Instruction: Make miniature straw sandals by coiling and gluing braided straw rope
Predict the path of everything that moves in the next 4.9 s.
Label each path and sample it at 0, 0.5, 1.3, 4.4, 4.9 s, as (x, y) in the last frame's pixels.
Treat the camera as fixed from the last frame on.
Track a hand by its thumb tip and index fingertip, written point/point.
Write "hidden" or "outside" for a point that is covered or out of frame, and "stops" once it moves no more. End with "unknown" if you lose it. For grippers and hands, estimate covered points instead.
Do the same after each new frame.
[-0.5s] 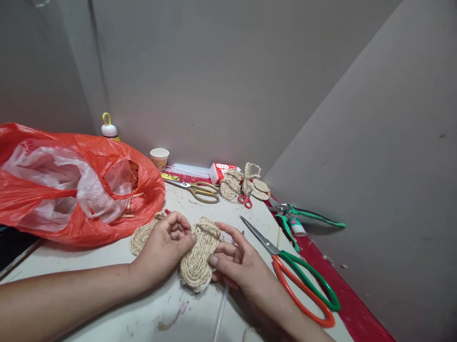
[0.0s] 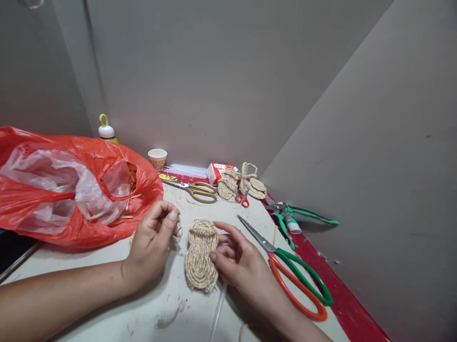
right hand: (210, 248)/(213, 225) (212, 248)/(219, 219) (222, 263)/(217, 249) unknown

